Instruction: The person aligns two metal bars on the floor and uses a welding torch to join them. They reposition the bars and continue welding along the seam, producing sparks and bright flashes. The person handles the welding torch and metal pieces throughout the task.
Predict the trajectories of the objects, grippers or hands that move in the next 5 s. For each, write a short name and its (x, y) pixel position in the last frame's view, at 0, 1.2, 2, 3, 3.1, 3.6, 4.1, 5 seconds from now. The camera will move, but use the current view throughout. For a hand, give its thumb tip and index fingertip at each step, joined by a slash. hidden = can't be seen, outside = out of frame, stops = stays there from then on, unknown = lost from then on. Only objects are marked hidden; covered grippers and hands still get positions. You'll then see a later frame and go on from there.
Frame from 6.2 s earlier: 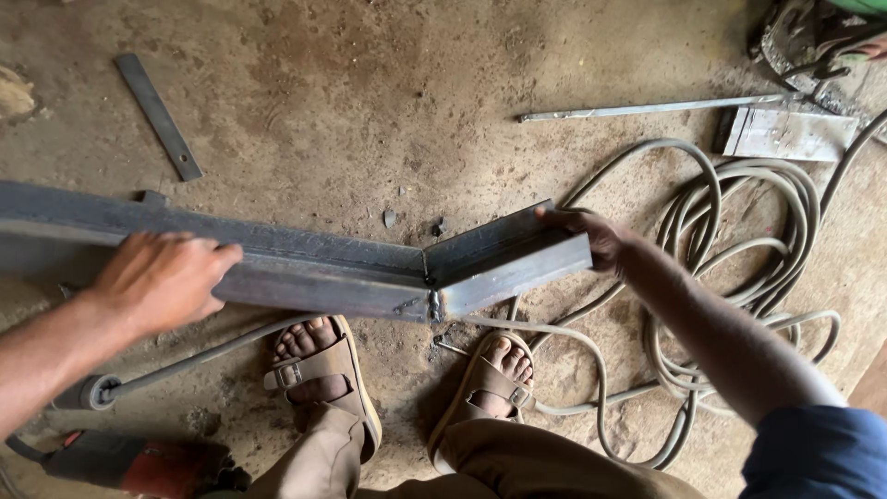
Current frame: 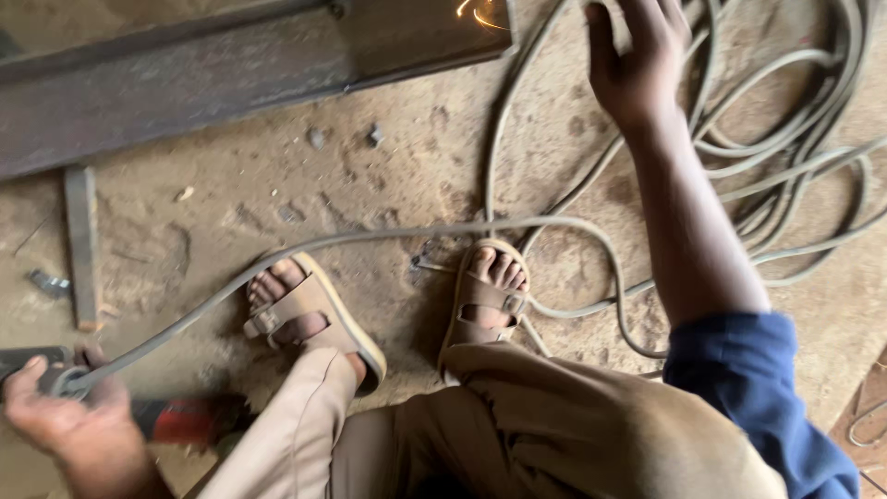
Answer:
welding electrode holder: (35, 371) (222, 199) (231, 142) (259, 181) (248, 165) (261, 153) (250, 152) (264, 166)
left hand: (39, 361)/(28, 352) (270, 200)/(191, 153) (283, 161)/(218, 95) (317, 189)/(262, 129) (311, 184)/(246, 124) (305, 161)/(250, 108) (302, 158)/(237, 96) (310, 182)/(272, 116)

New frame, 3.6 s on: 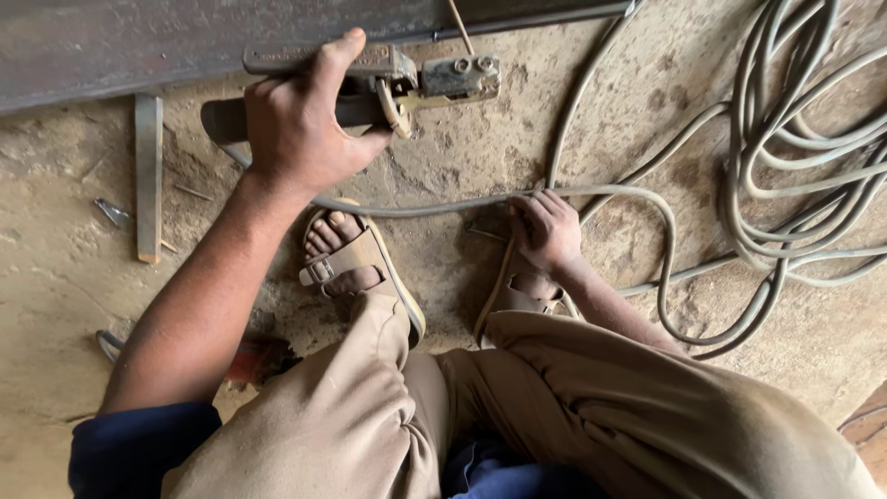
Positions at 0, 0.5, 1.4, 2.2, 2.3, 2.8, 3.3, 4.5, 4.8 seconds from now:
welding electrode holder: (353, 94) (348, 90) (358, 107) (366, 92) (366, 95) (366, 91) (357, 111) (353, 115) (350, 105)
left hand: (391, 109)/(355, 42) (394, 103)/(348, 26) (395, 131)/(377, 53) (408, 124)/(388, 37) (406, 125)/(392, 35) (404, 130)/(391, 33) (407, 135)/(381, 60) (396, 136)/(371, 61) (378, 123)/(372, 59)

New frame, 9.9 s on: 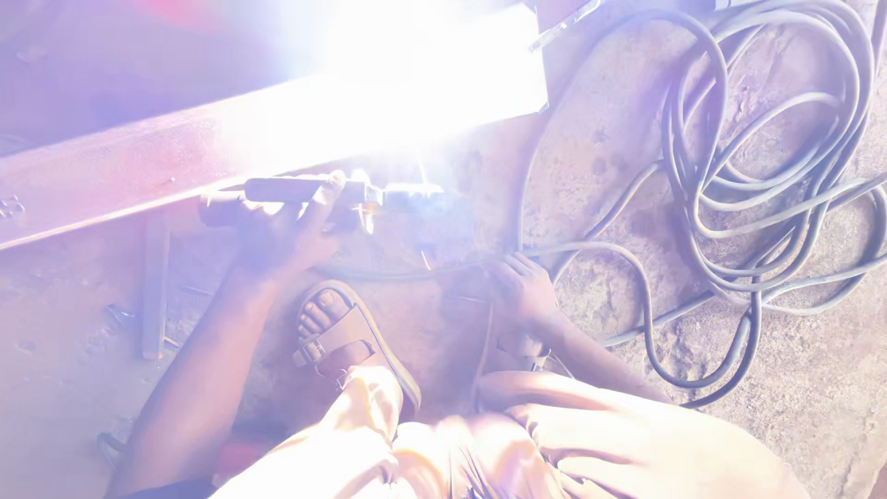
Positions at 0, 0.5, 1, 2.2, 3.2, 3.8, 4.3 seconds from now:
left hand: (354, 214)/(337, 170) (346, 205)/(337, 164) (350, 203)/(337, 163) (358, 207)/(338, 166) (343, 204)/(328, 163) (341, 199)/(332, 157) (341, 197)/(330, 155)

